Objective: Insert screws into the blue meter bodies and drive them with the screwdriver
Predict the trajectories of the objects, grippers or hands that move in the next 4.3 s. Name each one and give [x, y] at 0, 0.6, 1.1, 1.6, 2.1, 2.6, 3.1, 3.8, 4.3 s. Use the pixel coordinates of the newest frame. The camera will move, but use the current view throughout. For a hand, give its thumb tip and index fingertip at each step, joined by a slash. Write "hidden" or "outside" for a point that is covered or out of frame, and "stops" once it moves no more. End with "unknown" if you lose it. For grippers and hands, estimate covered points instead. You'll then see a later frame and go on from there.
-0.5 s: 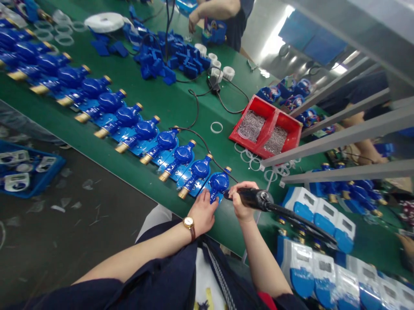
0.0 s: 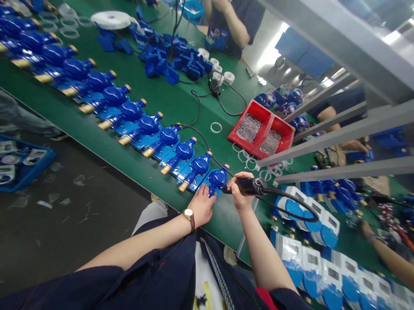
black corded electric screwdriver: [246, 186] [234, 175] [231, 173] [234, 170] [243, 174] [230, 169] [227, 167] [241, 161] [209, 151]
left hand: [210, 210]/[217, 194] [213, 210]/[218, 196] [215, 211]/[219, 198] [216, 211]/[220, 197] [208, 201]/[214, 191] [196, 191]/[202, 183] [197, 192]/[202, 184] [197, 189]/[202, 182] [199, 189]/[202, 183]
right hand: [235, 181]/[241, 177] [220, 170]/[227, 166] [215, 169]/[222, 165] [217, 168]/[224, 165] [223, 167]/[232, 163] [213, 165]/[221, 162] [211, 163]/[219, 160] [216, 158]/[222, 150] [192, 152]/[200, 147]

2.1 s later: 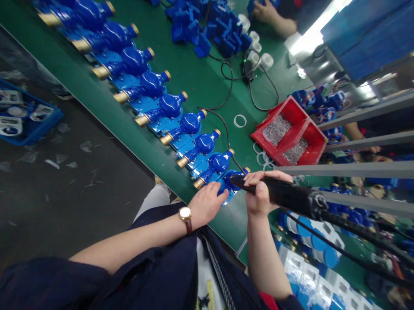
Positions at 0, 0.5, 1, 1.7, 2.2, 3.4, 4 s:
black corded electric screwdriver: [282, 193] [265, 183] [262, 179] [296, 185] [245, 156] [254, 153] [241, 149]
left hand: [219, 201]/[227, 191] [208, 187]/[214, 180] [208, 188]/[214, 180] [208, 185]/[214, 178] [212, 185]/[215, 179] [197, 183]/[208, 176] [192, 173]/[202, 169]
right hand: [257, 179]/[267, 175] [243, 172]/[252, 170] [242, 170]/[250, 167] [257, 171]/[266, 162] [222, 152]/[232, 148] [232, 144]/[244, 142] [227, 140]/[237, 142]

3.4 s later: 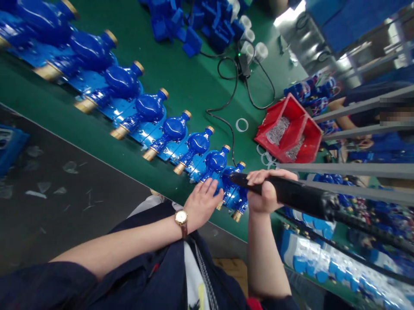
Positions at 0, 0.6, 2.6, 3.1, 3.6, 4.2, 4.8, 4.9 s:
black corded electric screwdriver: [288, 192] [268, 180] [249, 153] [254, 155] [258, 156] [241, 150] [238, 153] [235, 149]
left hand: [215, 200]/[224, 191] [206, 190]/[214, 183] [211, 188]/[215, 183] [210, 188]/[216, 183] [204, 183]/[211, 173] [191, 174]/[198, 165] stops
right hand: [263, 181]/[272, 175] [251, 170]/[259, 169] [226, 150]/[234, 146] unknown

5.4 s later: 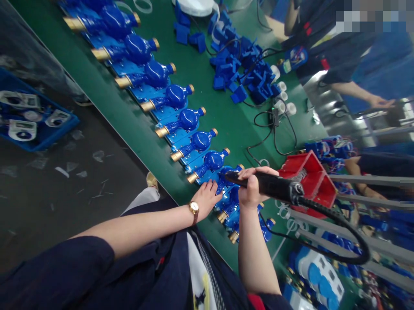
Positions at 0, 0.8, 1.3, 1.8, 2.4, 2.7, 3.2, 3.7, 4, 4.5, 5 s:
black corded electric screwdriver: [269, 184] [262, 179] [258, 181] [277, 187] [253, 179] [253, 177] [247, 174] [238, 158] [234, 151] [233, 153] [222, 153]
left hand: [215, 196]/[222, 191] [216, 199]/[222, 194] [216, 199]/[221, 194] [212, 199]/[222, 191] [198, 185]/[207, 178] [199, 186]/[206, 178] [198, 184]/[206, 177] [201, 183]/[208, 179] [202, 184]/[209, 180] [201, 185]/[208, 181] [195, 185]/[205, 175]
right hand: [251, 174]/[260, 171] [243, 170]/[250, 169] [239, 172]/[247, 171] [251, 174]/[258, 170] [237, 169]/[244, 168] [236, 169]/[244, 168] [236, 170]/[245, 167] [222, 148]/[232, 146] [219, 143]/[228, 143] [219, 145]/[226, 145] [213, 139]/[221, 139]

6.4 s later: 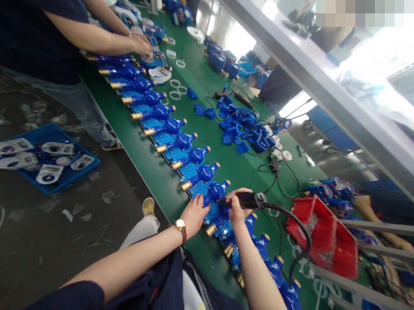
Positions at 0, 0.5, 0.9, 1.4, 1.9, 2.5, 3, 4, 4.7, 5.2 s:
black corded electric screwdriver: [245, 201] [258, 193] [235, 186] [233, 182] [232, 184] [234, 183] [231, 181] [232, 163] [219, 162] [218, 160]
left hand: [202, 212]/[211, 204] [203, 210]/[210, 206] [206, 211]/[211, 208] [206, 213]/[212, 210] [206, 218]/[212, 209] [192, 196]/[198, 191] stops
right hand: [233, 193]/[239, 193] [243, 187]/[250, 182] [221, 178]/[229, 177] [220, 176]/[227, 175] [219, 178]/[226, 176] [223, 172]/[230, 173] [221, 172]/[228, 174] [220, 156]/[228, 156] [207, 156]/[215, 157] [206, 155]/[213, 155]

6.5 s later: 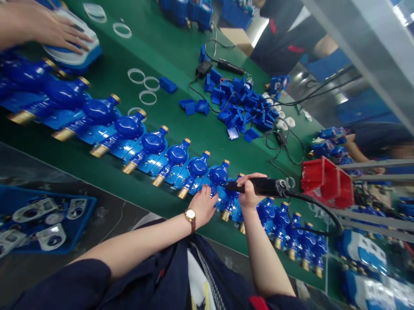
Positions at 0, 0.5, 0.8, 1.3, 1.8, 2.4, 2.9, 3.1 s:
black corded electric screwdriver: [260, 187] [256, 188] [260, 188] [271, 188] [250, 175] [245, 175] [239, 170] [237, 172]
right hand: [246, 179]/[251, 178] [243, 181]/[249, 179] [248, 182]/[255, 178] [245, 180]/[254, 172] [231, 169]/[238, 164] [226, 170]/[232, 167] [223, 168]/[229, 164] [221, 167]/[227, 164]

